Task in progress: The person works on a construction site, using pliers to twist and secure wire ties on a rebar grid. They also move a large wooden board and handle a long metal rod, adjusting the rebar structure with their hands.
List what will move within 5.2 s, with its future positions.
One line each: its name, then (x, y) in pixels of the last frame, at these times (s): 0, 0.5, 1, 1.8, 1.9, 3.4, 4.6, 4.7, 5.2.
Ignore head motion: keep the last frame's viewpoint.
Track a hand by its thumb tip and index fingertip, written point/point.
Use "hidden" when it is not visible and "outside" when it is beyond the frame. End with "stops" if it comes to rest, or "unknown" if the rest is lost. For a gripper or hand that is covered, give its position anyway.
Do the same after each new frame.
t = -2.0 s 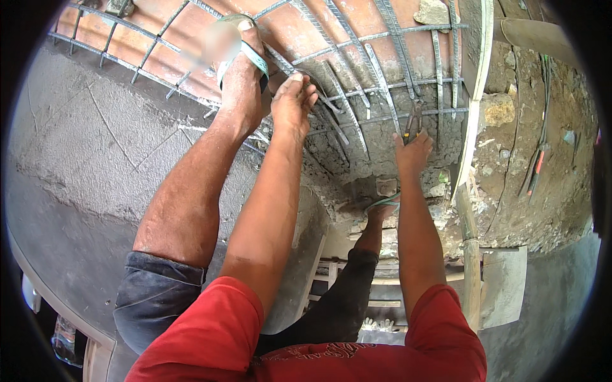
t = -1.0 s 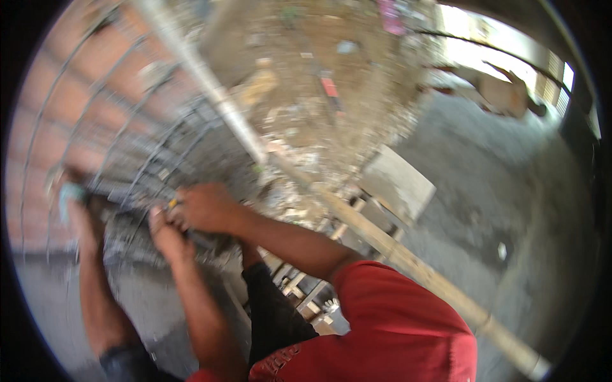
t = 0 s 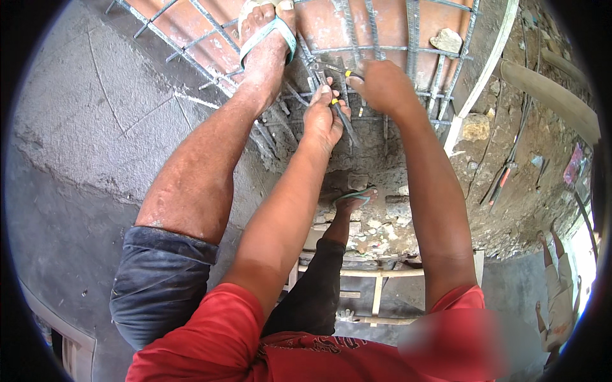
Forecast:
metal pliers with black and yellow handles: (334, 88) (340, 74) (329, 94) hidden hidden (333, 98) (336, 87) (335, 96) (337, 83)
left hand: (326, 87)/(333, 80) (332, 72)/(339, 67) (322, 70)/(328, 78) (333, 59)/(332, 80) (330, 61)/(331, 81) (335, 73)/(338, 86) (320, 57)/(328, 67) (319, 59)/(331, 71) (319, 55)/(334, 61)
right hand: (354, 82)/(367, 79) (349, 98)/(366, 79) (332, 119)/(337, 114) (345, 116)/(353, 109) (341, 116)/(349, 110) (331, 121)/(337, 123) (329, 105)/(332, 116) (342, 106)/(337, 124) (343, 99)/(348, 108)

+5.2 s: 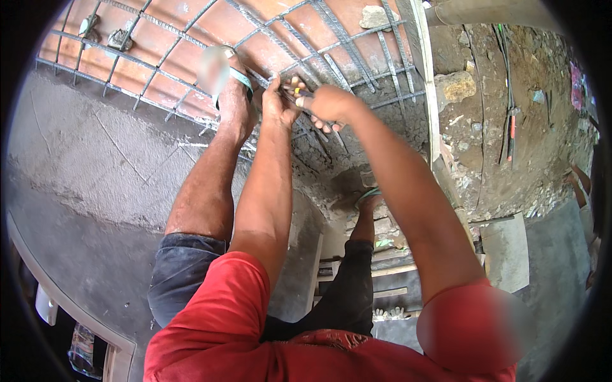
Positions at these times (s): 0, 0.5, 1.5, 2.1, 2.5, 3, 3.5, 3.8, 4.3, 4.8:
metal pliers with black and yellow handles: (299, 96) (308, 129) (393, 299) (381, 361) (381, 348) (342, 299) (354, 211) (352, 191) stops
left hand: (279, 78)/(291, 79) (298, 96)/(281, 98) (385, 285)/(393, 280) (388, 361)/(391, 353) (385, 354)/(398, 336) (342, 289)/(343, 287) (361, 209)/(343, 202) (359, 194)/(345, 191) (309, 169)/(306, 167) (284, 97)/(254, 91)
right hand: (305, 109)/(315, 114) (326, 142)/(326, 137) (387, 312)/(387, 302) (406, 352)/(405, 345) (415, 323)/(415, 317) (426, 309)/(429, 302) (410, 246)/(409, 238) (397, 247)/(399, 240) (394, 222)/(394, 217) (378, 166)/(375, 163)

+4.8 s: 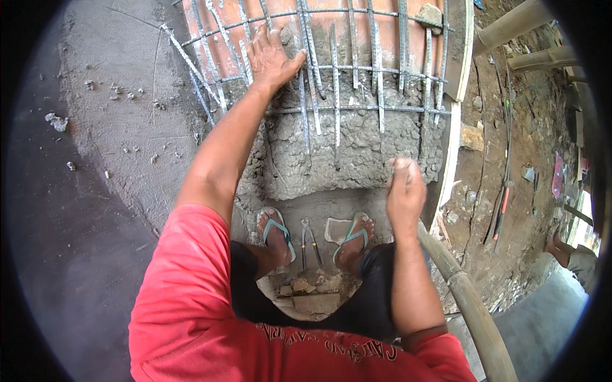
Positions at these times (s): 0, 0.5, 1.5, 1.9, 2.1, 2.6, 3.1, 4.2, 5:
left hand: (304, 52)/(281, 26) (298, 49)/(289, 18) (293, 53)/(270, 29) (277, 53)/(270, 30) (284, 58)/(273, 35) (288, 56)/(277, 36) (322, 71)/(313, 57) (307, 80)/(304, 77) (303, 74)/(300, 70)
right hand: (402, 161)/(392, 164) (418, 116)/(408, 118) (298, 95)/(299, 96) (285, 95)/(292, 95) (289, 94)/(297, 95) (315, 80)/(327, 83) (344, 83)/(353, 77) (331, 55)/(329, 52) (321, 68)/(326, 70)

